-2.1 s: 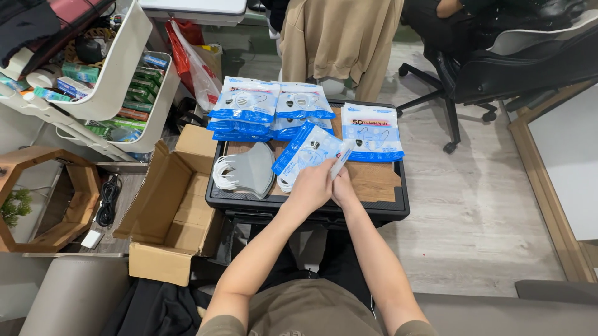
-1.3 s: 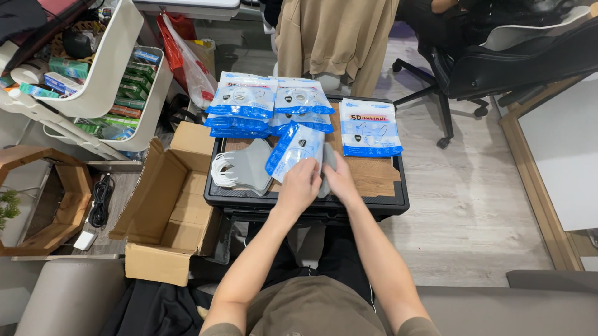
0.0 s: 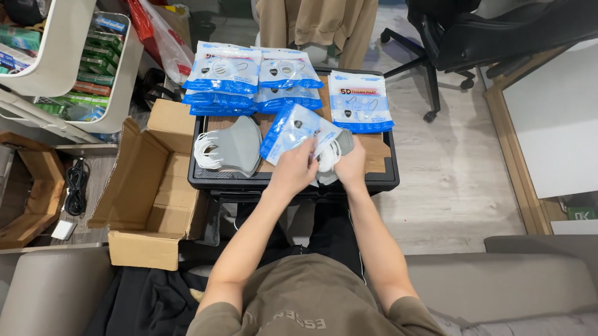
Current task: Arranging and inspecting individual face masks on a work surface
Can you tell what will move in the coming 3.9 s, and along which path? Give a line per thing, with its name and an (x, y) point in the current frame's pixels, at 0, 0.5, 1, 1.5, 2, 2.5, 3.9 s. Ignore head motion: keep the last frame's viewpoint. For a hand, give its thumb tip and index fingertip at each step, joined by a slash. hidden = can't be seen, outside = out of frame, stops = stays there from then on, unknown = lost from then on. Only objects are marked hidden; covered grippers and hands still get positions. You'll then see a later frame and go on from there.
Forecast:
blue and white mask pouch: (297, 135) (313, 144) (330, 154) (319, 170) (315, 170) (314, 169) (317, 173)
left hand: (313, 159)/(315, 143) (328, 158)/(334, 152) (335, 195)/(345, 152) (302, 144)/(305, 143) (293, 139)/(299, 143) (292, 139)/(298, 143) (301, 146)/(302, 147)
right hand: (320, 143)/(335, 137) (323, 154)/(325, 144) (351, 148)/(359, 139) (347, 152)/(351, 144) (339, 144)/(340, 148) (338, 143)/(339, 148) (327, 156)/(333, 157)

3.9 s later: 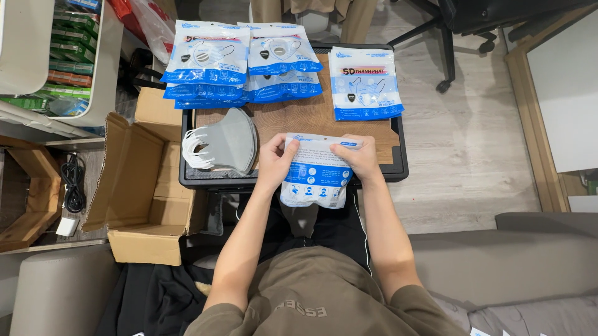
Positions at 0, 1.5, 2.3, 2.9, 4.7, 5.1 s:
blue and white mask pouch: (317, 170) (312, 173) (307, 181) (309, 181) hidden hidden
left hand: (298, 141)/(300, 141) (305, 149)/(302, 151) (305, 150)/(305, 148) (302, 142)/(300, 146) (295, 135)/(300, 135) (303, 144)/(303, 143)
right hand: (327, 150)/(334, 151) (326, 153)/(331, 136) (312, 146)/(314, 147) (303, 145)/(307, 148) unknown

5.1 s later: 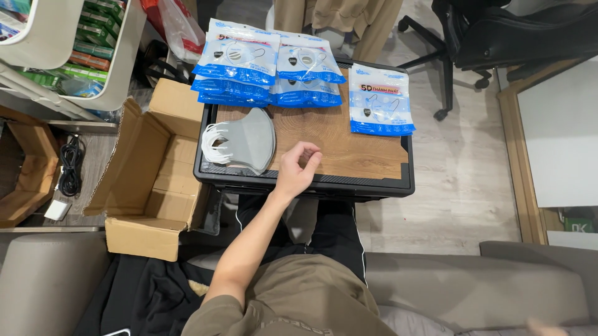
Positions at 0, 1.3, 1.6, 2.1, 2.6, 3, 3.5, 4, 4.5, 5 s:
grey face mask: (249, 140) (253, 141) (304, 148) (329, 156) (325, 154) (325, 152) (326, 152) (325, 152) (337, 153) hidden
grey face mask: hidden hidden (284, 147) (284, 147) (284, 147) (284, 147) (296, 138) (301, 145) (393, 173) (372, 163)
left hand: (319, 154)/(319, 153) (248, 121)/(244, 118) (305, 132)/(303, 128) (336, 138)/(331, 132) (298, 122)/(296, 120) (262, 120)/(251, 112) (259, 121)/(247, 114) (253, 121)/(250, 121) (320, 130)/(320, 129) (338, 133)/(334, 132)
right hand: (519, 300)/(537, 302) (323, 148)/(322, 136) (335, 143)/(323, 136) (328, 146)/(329, 144) (329, 143)/(331, 143) (331, 139)/(331, 139) (330, 140)/(331, 140) (332, 139)/(330, 139) (337, 137)/(331, 133) (335, 139)/(331, 133)

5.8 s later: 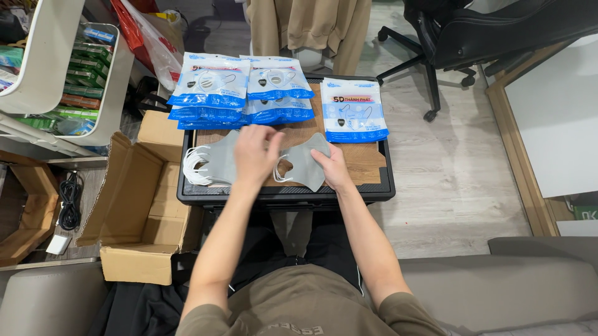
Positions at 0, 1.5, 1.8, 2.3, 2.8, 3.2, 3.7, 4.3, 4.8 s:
grey face mask: (221, 159) (221, 159) (221, 159) (221, 159) (245, 154) (281, 155) (312, 164) (317, 164) (318, 164)
left hand: (281, 133)/(275, 135) (239, 142)/(225, 133) (239, 142)/(225, 134) (238, 141)/(226, 134) (229, 140)/(227, 139) (273, 141)/(271, 137) (307, 143)/(304, 141) (314, 142)/(309, 142) (314, 141)/(309, 142)

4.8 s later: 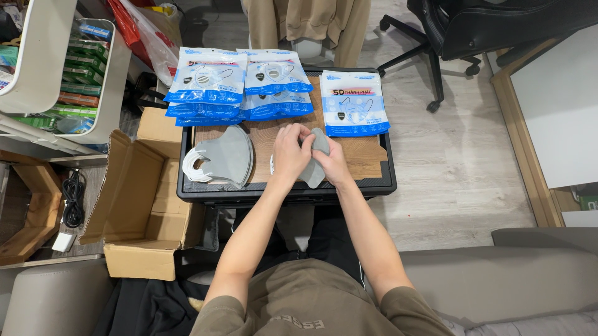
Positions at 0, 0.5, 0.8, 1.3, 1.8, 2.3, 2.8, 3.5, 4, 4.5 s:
grey face mask: (226, 156) (226, 156) (226, 156) (226, 156) (226, 156) (226, 156) (249, 153) (315, 163) (323, 160) (318, 162)
left hand: (313, 136)/(307, 137) (306, 136)/(300, 134) (258, 129)/(254, 128) (235, 133)/(225, 128) (235, 133)/(226, 129) (235, 133)/(226, 128) (232, 133)/(228, 132) (294, 147)/(294, 137) (314, 140)/(313, 131) (314, 139)/(312, 132)
right hand: (307, 150)/(307, 142) (310, 150)/(308, 143) (308, 150)/(307, 143) (309, 149)/(307, 144) (309, 150)/(307, 143) (308, 149)/(307, 143) (309, 149)/(307, 142) (311, 148)/(310, 138) (326, 138)/(316, 132) (315, 148)/(312, 139)

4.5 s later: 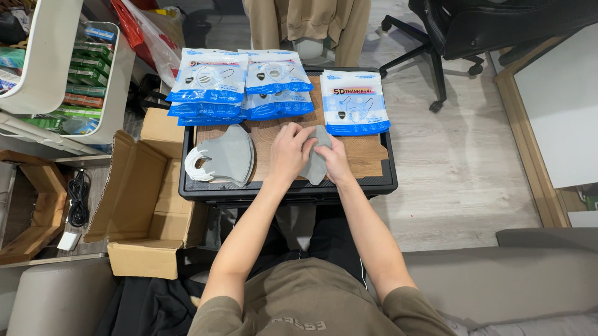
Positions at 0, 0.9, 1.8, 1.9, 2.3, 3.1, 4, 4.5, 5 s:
grey face mask: (314, 159) (298, 148) (300, 152) (302, 153) (317, 156) hidden hidden hidden hidden
grey face mask: (227, 154) (227, 154) (236, 151) (236, 152) (285, 161) (317, 157) (311, 159) (305, 156) (302, 153)
left hand: (314, 138)/(312, 131) (238, 133)/(227, 129) (228, 135)/(226, 135) (230, 136)/(227, 136) (279, 141)/(274, 139) (318, 139)/(309, 133) (315, 138)/(311, 133) (284, 129)/(280, 125) (234, 134)/(224, 133)

